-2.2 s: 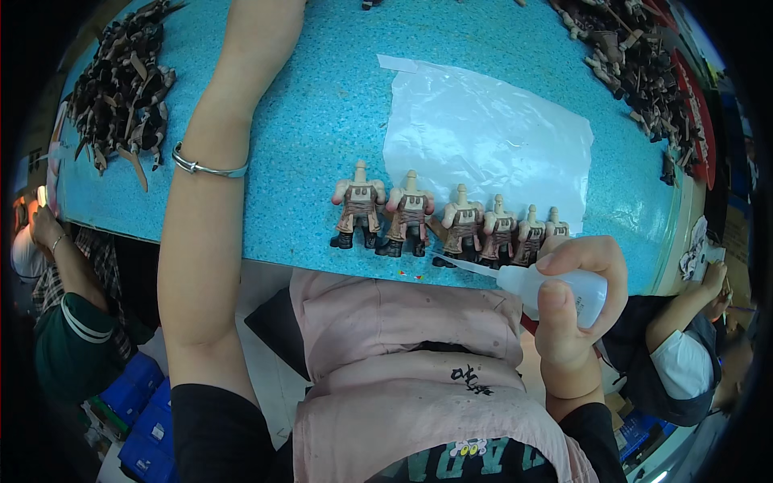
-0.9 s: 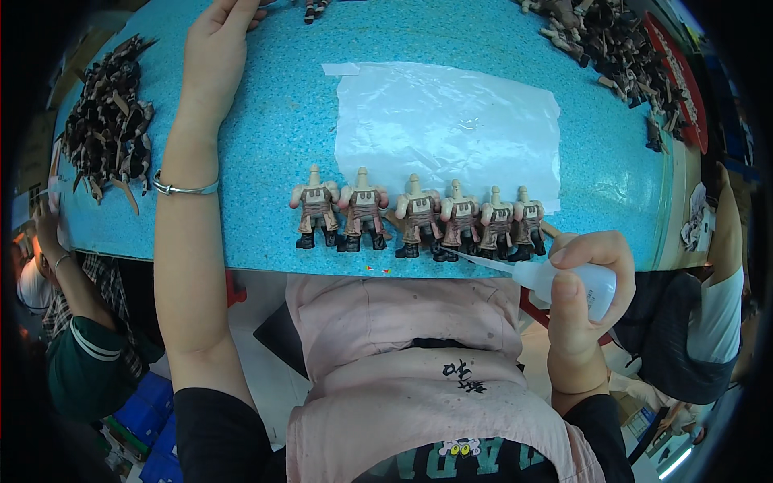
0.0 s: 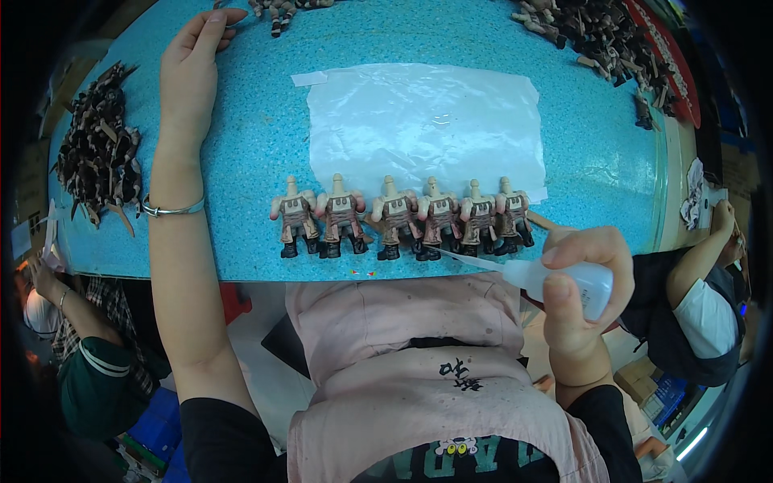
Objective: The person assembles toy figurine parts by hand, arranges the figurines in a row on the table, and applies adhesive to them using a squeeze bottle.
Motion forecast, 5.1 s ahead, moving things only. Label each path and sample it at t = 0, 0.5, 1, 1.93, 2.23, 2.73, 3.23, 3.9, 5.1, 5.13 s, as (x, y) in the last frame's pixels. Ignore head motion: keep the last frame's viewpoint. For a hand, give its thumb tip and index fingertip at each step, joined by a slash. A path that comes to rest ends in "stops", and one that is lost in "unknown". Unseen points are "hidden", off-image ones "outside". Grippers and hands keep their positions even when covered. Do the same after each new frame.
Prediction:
white squeeze glue bottle: (559, 284) (582, 287) (577, 289) (600, 290) (599, 293) (635, 299) (629, 289) (630, 274) hidden hidden
right hand: (532, 285)/(553, 259) (558, 281)/(575, 261) (545, 287)/(564, 266) (573, 284)/(589, 266) (572, 288)/(587, 268) (621, 297)/(626, 278) (614, 279)/(620, 267) (636, 261)/(634, 249) (633, 82)/(597, 62) (631, 79)/(595, 58)

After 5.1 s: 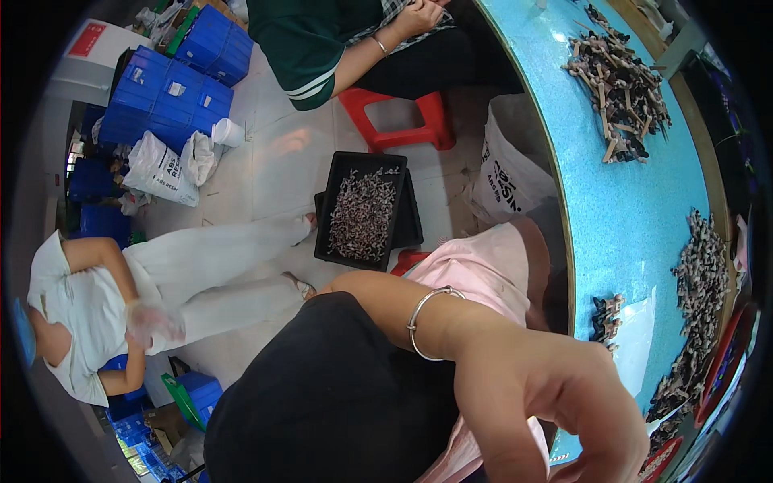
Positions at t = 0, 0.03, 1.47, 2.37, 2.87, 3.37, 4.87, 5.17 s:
white squeeze glue bottle: hidden hidden (650, 414) (723, 351) (734, 302) stops
headless beige and brown figurine: (605, 305) (605, 305) (605, 305) (605, 305) (605, 305) (605, 305) hidden (602, 290)
small striped figurine limb part: hidden hidden hidden hidden (676, 290) (674, 287) (676, 375) (645, 383)
left hand: outside outside outside (587, 213)/(590, 216) (592, 226)/(595, 227) (594, 230)/(597, 231) (591, 319)/(616, 316) (577, 288)/(609, 287)
right hand: (641, 440)/(644, 422) (642, 439)/(646, 421) (627, 414)/(650, 410) (722, 342)/(729, 343) (731, 300)/(739, 307) (675, 309)/(678, 300) (673, 371)/(681, 361) (641, 381)/(655, 372)

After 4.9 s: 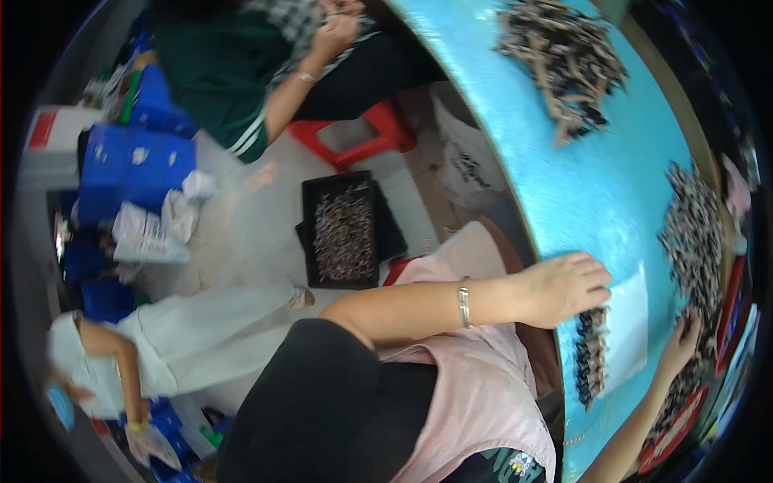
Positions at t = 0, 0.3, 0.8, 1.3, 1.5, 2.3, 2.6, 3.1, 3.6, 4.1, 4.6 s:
headless beige and brown figurine: hidden (577, 277) (573, 265) (548, 263) (544, 324) (543, 362) (544, 366) (544, 363) (542, 362) (575, 368) (566, 390)
small striped figurine limb part: (686, 324) (651, 345) (624, 340) (619, 377) (592, 390) (530, 372) (528, 370) (530, 369) (532, 368) (553, 365) (541, 387)
left hand: (575, 303)/(601, 295) (551, 278)/(586, 270) (541, 262)/(586, 251) (514, 275)/(553, 245) (507, 329)/(550, 305) (513, 367)/(558, 349) (517, 374)/(559, 353) (515, 379)/(552, 354) (531, 355)/(547, 351) (549, 358)/(570, 342) (556, 385)/(565, 374)
right hand: (682, 320)/(688, 307) (647, 343)/(661, 331) (620, 340)/(625, 335) (628, 377)/(620, 357) (601, 393)/(593, 371) (523, 382)/(542, 366) (523, 380)/(541, 364) (525, 377)/(544, 365) (526, 374)/(542, 362) (564, 390)/(573, 370) (558, 396)/(545, 400)

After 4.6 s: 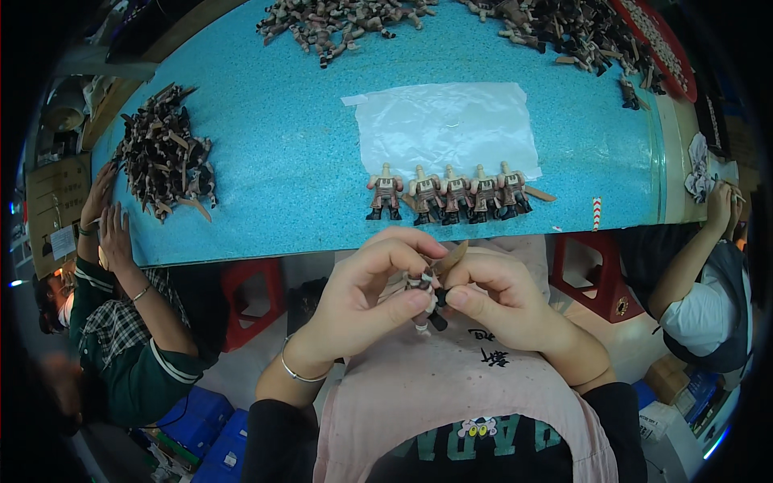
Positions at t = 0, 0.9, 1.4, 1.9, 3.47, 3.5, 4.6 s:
headless beige and brown figurine: (431, 293) (405, 277) (396, 256) (160, 142) hidden hidden hidden
headless beige and brown figurine: (385, 192) (385, 192) (385, 192) (385, 192) (361, 207) (357, 208) (397, 257)
small striped figurine limb part: (420, 314) (403, 298) (399, 271) hidden hidden hidden hidden
small striped figurine limb part: hidden hidden hidden (419, 20) (486, 124) (490, 123) (414, 265)
left hand: (424, 298)/(422, 276) (415, 320)/(415, 264) (408, 292)/(400, 244) (176, 146)/(156, 127) (358, 240)/(351, 186) (357, 243)/(348, 188) (406, 286)/(400, 223)
right hand: (447, 295)/(455, 303) (419, 296)/(409, 240) (411, 271)/(397, 231) (433, 34)/(422, 15) (473, 127)/(471, 120) (476, 126)/(474, 119) (418, 277)/(411, 253)

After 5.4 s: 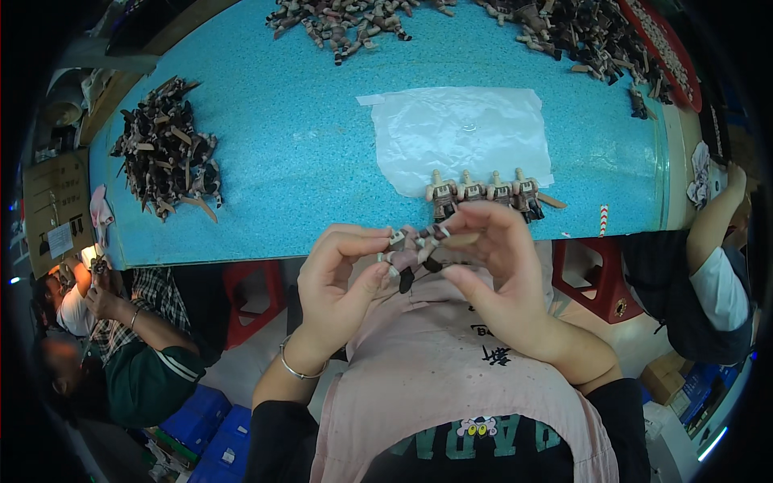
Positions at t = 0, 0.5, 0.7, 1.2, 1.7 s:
headless beige and brown figurine: (413, 254) (426, 281) (424, 296) (421, 282) (419, 290)
small striped figurine limb part: (399, 264) (409, 296) (411, 311) (424, 297) (420, 309)
left hand: (387, 266)/(382, 244) (400, 285)/(397, 255) (408, 301)/(417, 255) (429, 323)/(417, 253) (434, 341)/(434, 281)
right hand: (447, 263)/(455, 219) (447, 286)/(444, 301) (443, 302)/(443, 305) (436, 310)/(433, 276) (434, 309)/(420, 255)

